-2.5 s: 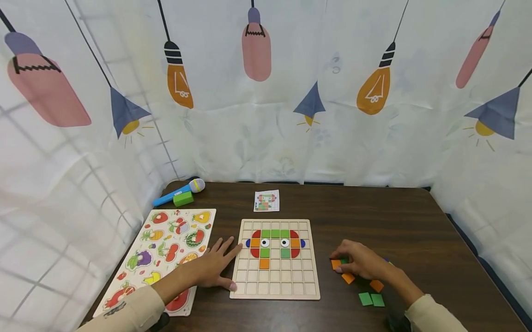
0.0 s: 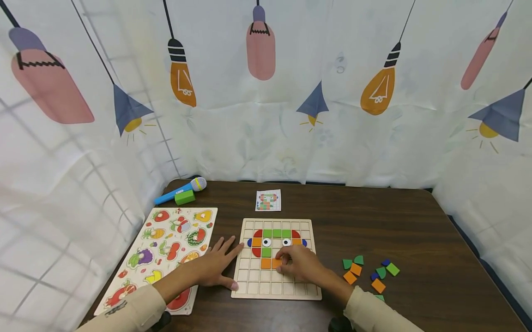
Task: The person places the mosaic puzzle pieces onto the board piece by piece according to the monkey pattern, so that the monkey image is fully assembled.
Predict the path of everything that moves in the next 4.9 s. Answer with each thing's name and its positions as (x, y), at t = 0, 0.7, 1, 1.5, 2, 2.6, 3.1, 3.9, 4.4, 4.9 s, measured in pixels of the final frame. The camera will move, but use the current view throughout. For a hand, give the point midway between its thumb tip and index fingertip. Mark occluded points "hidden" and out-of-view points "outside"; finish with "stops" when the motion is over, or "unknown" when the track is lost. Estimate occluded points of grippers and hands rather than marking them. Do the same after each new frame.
orange square tile: (356, 269) (356, 269) (356, 269) (356, 269) (357, 270) (358, 271) (343, 260) (297, 271) (279, 274) (277, 274)
right hand: (269, 268) (268, 268) (280, 265) (324, 267) (347, 272) (348, 274) (331, 266) (287, 275) (272, 279) (269, 280)

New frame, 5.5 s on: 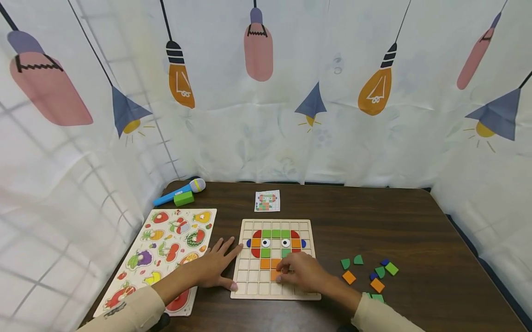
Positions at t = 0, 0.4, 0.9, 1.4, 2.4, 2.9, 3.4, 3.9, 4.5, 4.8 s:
orange square tile: (349, 278) (349, 278) (349, 278) (350, 276) (341, 269) (302, 278) (278, 288) stops
right hand: (270, 279) (301, 274) (334, 279) (338, 281) (328, 274) (289, 285) (268, 294) (269, 293) (272, 293) (299, 286)

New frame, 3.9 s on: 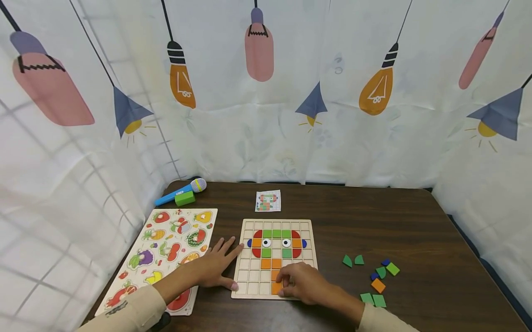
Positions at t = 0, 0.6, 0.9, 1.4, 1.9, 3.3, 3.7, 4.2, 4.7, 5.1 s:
green square tile: (367, 298) (367, 298) (367, 298) (367, 298) (365, 296) (352, 286) (322, 284) (281, 275) (266, 275) (265, 275)
right hand: (269, 293) (273, 293) (299, 286) (348, 293) (354, 301) (339, 293) (309, 291) (270, 280) (257, 281) (257, 280)

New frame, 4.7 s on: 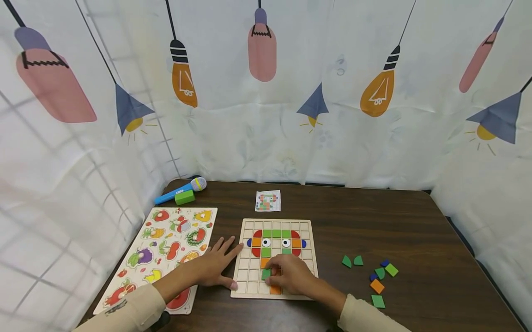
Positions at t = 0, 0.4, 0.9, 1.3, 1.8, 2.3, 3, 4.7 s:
green square tile: (378, 302) (378, 302) (378, 302) (378, 302) (378, 302) (378, 302) (377, 298) (283, 281)
right hand: (257, 281) (257, 280) (257, 280) (263, 277) (314, 277) (362, 299) (364, 306) (271, 287)

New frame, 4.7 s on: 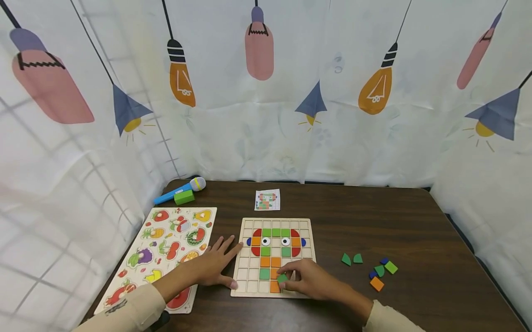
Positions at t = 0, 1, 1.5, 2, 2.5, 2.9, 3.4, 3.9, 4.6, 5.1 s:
green square tile: (283, 279) (264, 286) stops
green quarter-circle tile: (346, 259) (346, 259) (346, 259) (346, 259) (346, 258) (346, 258) (345, 259) (338, 259) (298, 269) (289, 274)
right hand: (270, 286) (254, 292) (256, 292) (274, 275) (315, 261) (336, 260) (337, 263) (327, 263) (288, 272) (279, 280)

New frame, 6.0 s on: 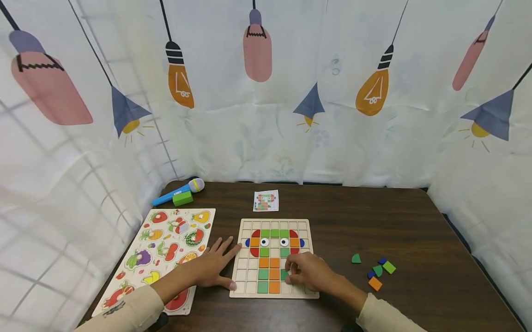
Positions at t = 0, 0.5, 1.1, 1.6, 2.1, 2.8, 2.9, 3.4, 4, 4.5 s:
lime green square tile: (389, 267) (389, 267) (389, 267) (389, 267) (388, 266) (388, 267) (386, 265) (346, 255) (280, 267) (254, 277)
right hand: (278, 280) (281, 280) (330, 276) (379, 274) (383, 273) (381, 270) (378, 267) (336, 260) (270, 272) (244, 282)

